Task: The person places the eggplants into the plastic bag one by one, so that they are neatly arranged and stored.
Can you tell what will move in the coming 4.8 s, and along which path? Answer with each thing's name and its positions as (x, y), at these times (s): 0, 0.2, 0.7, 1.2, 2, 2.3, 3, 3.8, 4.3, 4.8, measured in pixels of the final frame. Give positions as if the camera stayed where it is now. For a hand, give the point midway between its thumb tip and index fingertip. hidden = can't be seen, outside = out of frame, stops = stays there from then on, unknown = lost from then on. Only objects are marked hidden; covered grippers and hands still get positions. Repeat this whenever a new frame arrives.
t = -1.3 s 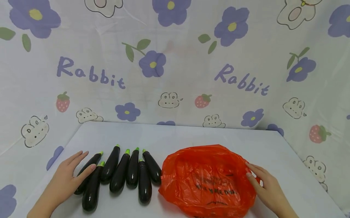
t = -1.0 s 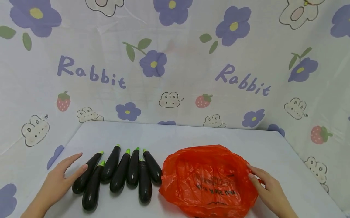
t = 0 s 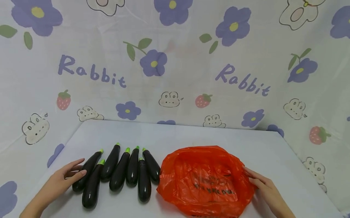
dark purple eggplant: (86, 173) (86, 173) (88, 172) (86, 170) (85, 165) (85, 160) (84, 159) (84, 159) (86, 158) (91, 157)
left hand: (97, 160) (97, 161) (98, 162) (98, 160) (96, 158) (95, 154) (95, 155) (95, 156) (97, 154) (101, 154)

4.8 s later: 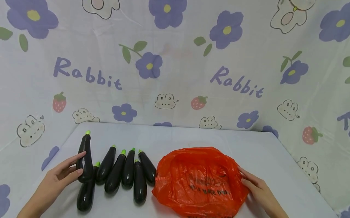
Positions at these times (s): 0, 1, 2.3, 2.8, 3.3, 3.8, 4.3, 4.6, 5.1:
dark purple eggplant: (85, 158) (129, 159) (187, 173) (199, 183) (208, 185) (218, 183) (219, 179) (223, 179) (223, 178)
left hand: (96, 156) (136, 155) (191, 167) (202, 177) (210, 178) (222, 174) (221, 170) stops

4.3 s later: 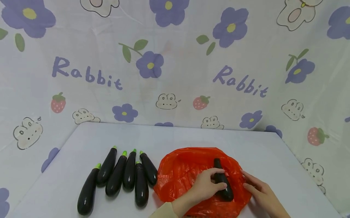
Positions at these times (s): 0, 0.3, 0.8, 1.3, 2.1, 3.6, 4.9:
left hand: (224, 172) (226, 171) (225, 170) (225, 170) (224, 171) (156, 162) (94, 165)

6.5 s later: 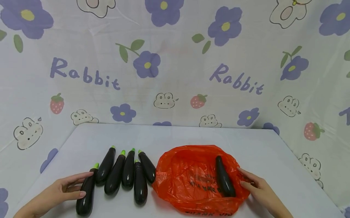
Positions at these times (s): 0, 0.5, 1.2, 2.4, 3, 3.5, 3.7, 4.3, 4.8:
dark purple eggplant: (87, 191) (86, 191) (85, 191) (83, 182) (82, 178) stops
left hand: (101, 175) (100, 175) (99, 175) (96, 168) (94, 164) stops

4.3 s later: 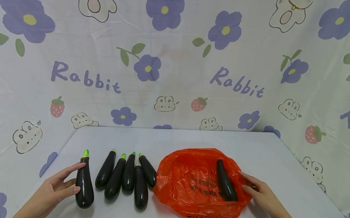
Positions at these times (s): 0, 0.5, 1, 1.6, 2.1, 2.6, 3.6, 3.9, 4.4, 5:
dark purple eggplant: (84, 182) (84, 182) (85, 183) (85, 183) (93, 182) (114, 179) (166, 179) (179, 183) (192, 185) (205, 183)
left hand: (96, 168) (95, 168) (96, 169) (96, 168) (103, 167) (124, 165) (172, 164) (184, 169) (196, 170) (207, 170)

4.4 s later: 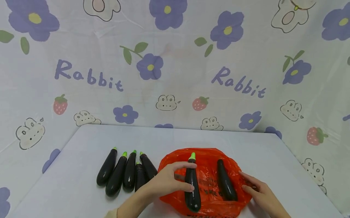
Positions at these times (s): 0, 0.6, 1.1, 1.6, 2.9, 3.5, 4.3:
dark purple eggplant: (192, 183) (205, 183) (207, 177) (212, 182) (215, 182) stops
left hand: (197, 169) (207, 169) (210, 165) (215, 170) stops

